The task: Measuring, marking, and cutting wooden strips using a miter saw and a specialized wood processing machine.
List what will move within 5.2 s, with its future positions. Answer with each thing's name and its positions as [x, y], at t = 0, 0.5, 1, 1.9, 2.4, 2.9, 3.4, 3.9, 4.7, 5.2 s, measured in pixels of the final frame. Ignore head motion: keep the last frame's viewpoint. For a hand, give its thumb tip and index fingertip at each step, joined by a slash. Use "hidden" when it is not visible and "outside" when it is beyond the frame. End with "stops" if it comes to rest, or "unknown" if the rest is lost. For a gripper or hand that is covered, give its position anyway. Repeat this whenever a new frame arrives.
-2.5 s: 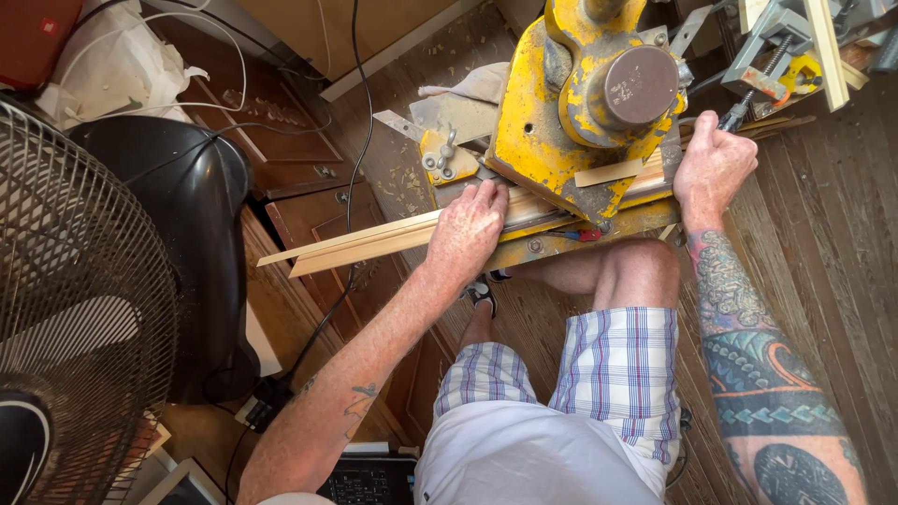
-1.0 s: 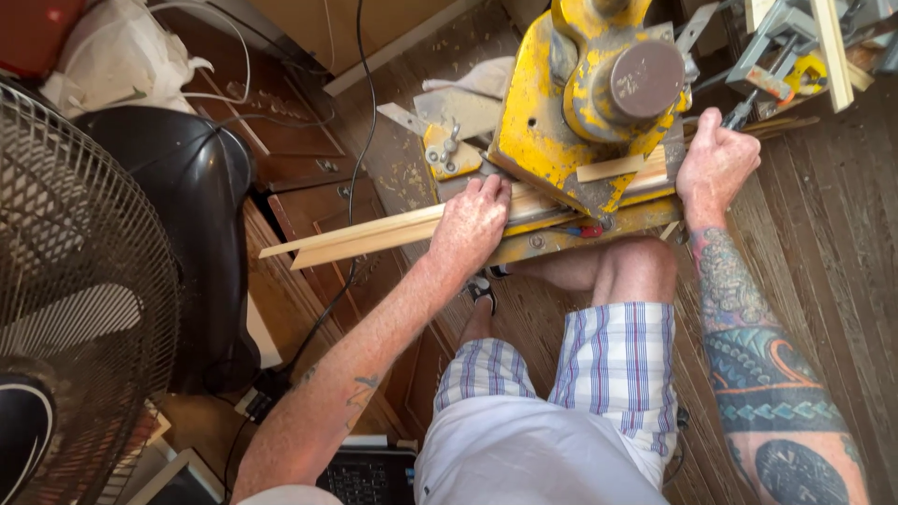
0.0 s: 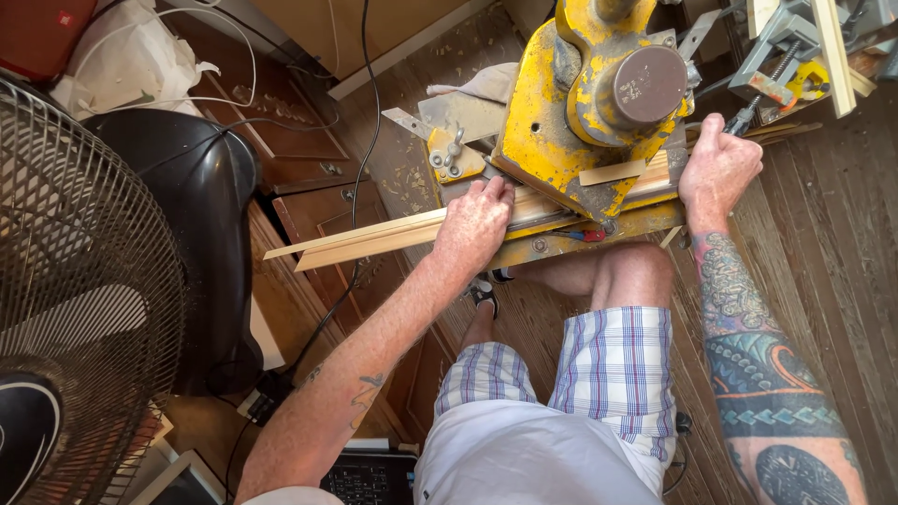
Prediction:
mitered pale wooden strip: [424, 219] [419, 219] [416, 222] [420, 215] [423, 220] [407, 272] outside outside outside outside
left hand: [496, 212]/[505, 186] [495, 213]/[503, 186] [496, 213]/[502, 187] [508, 195]/[501, 194] [506, 206]/[508, 198] [500, 306]/[508, 296] outside outside outside/[418, 442] outside
right hand: [720, 118]/[710, 171] [715, 120]/[710, 167] [708, 135]/[705, 177] [714, 116]/[706, 166] [712, 116]/[689, 159] [714, 121]/[699, 169] outside [677, 377]/[646, 372] [506, 286]/[496, 282] outside

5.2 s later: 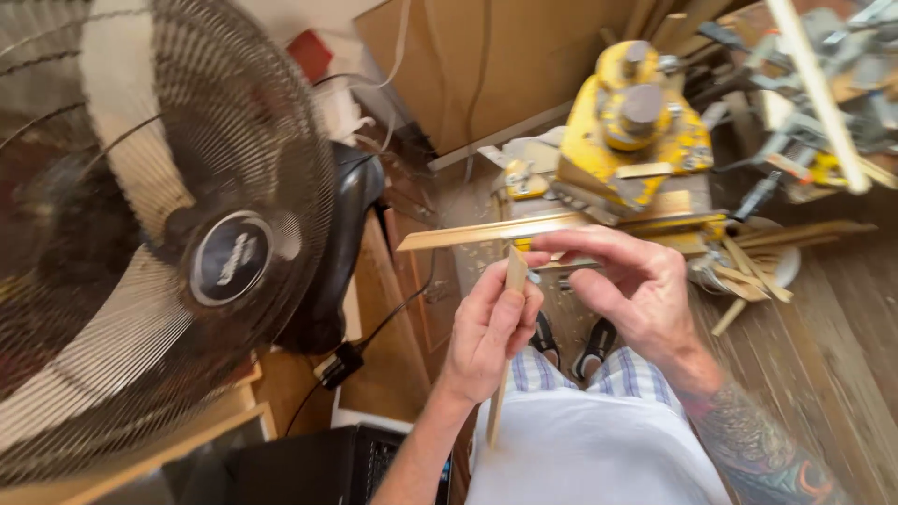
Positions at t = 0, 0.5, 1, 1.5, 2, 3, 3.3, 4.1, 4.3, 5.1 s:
mitered pale wooden strip: [505, 344] [629, 332] [590, 248] [601, 211] [636, 88] outside outside [757, 9] [784, 10] [750, 40]
mitered pale wooden strip: [817, 87] [817, 87] [840, 56] [800, 66] outside outside outside [765, 23] [769, 42] [730, 70]
left hand: [515, 290]/[547, 261] [641, 322]/[666, 276] [599, 279]/[612, 251] [630, 249]/[617, 216] [650, 123]/[649, 87] [729, 71]/[730, 9] [735, 88]/[737, 29] [819, 67]/outside outside [849, 24]/[797, 6]
right hand: [565, 275]/[544, 243] [687, 265]/[681, 222] [852, 106]/[865, 96] [829, 115]/[843, 115] outside [777, 75]/[773, 5] [759, 92]/[756, 31] [706, 131]/[749, 80] [702, 130]/[738, 82] [681, 156]/[728, 113]

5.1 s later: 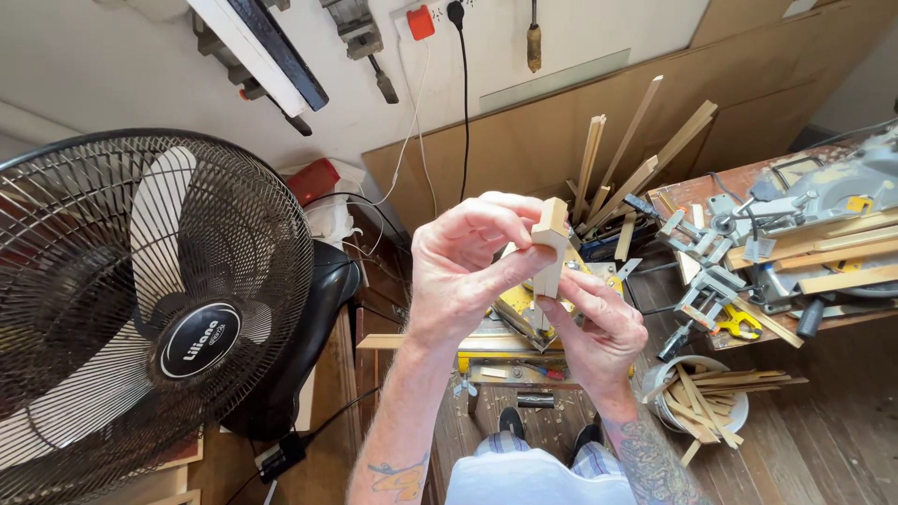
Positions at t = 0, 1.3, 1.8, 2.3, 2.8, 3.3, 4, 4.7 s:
mitered pale wooden strip: [544, 245] outside outside outside outside outside outside outside
mitered pale wooden strip: [556, 255] outside outside outside outside outside outside outside
bundle of wooden strips: [828, 241] [828, 241] [828, 241] [838, 241] [831, 251] [817, 257] [826, 262] outside
left hand: [550, 257]/[525, 244] outside [894, 245]/[896, 231] [863, 235]/[860, 224] [867, 238]/[863, 231] [853, 254]/[846, 242] [871, 256]/[865, 249] outside
right hand: [537, 305]/[559, 282] outside outside outside outside outside outside outside

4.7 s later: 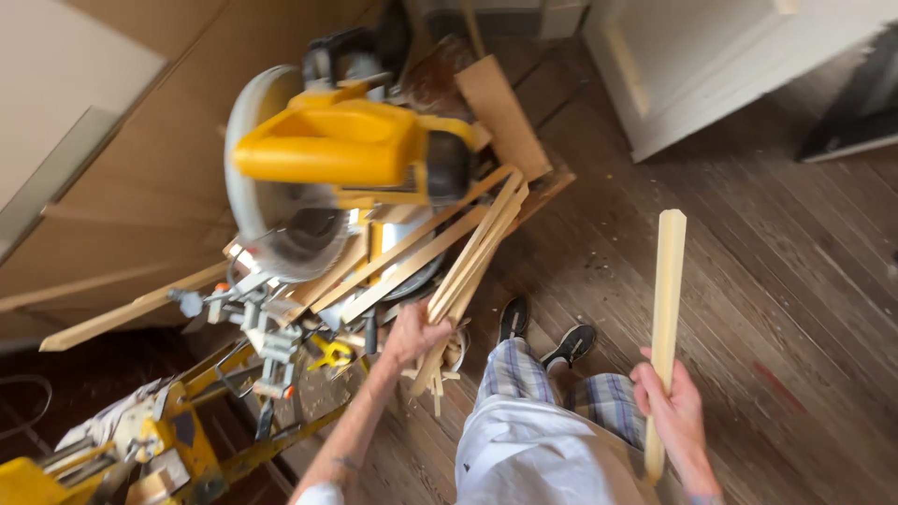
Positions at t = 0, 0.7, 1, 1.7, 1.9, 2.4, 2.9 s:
mitered pale wooden strip: [661, 337] outside outside outside outside outside hidden
mitered pale wooden strip: [672, 337] outside outside outside outside outside hidden
bundle of wooden strips: [467, 274] outside outside outside outside outside outside
left hand: [448, 321]/[442, 305] outside outside outside outside outside outside
right hand: [643, 371]/[642, 350] outside outside outside outside outside outside

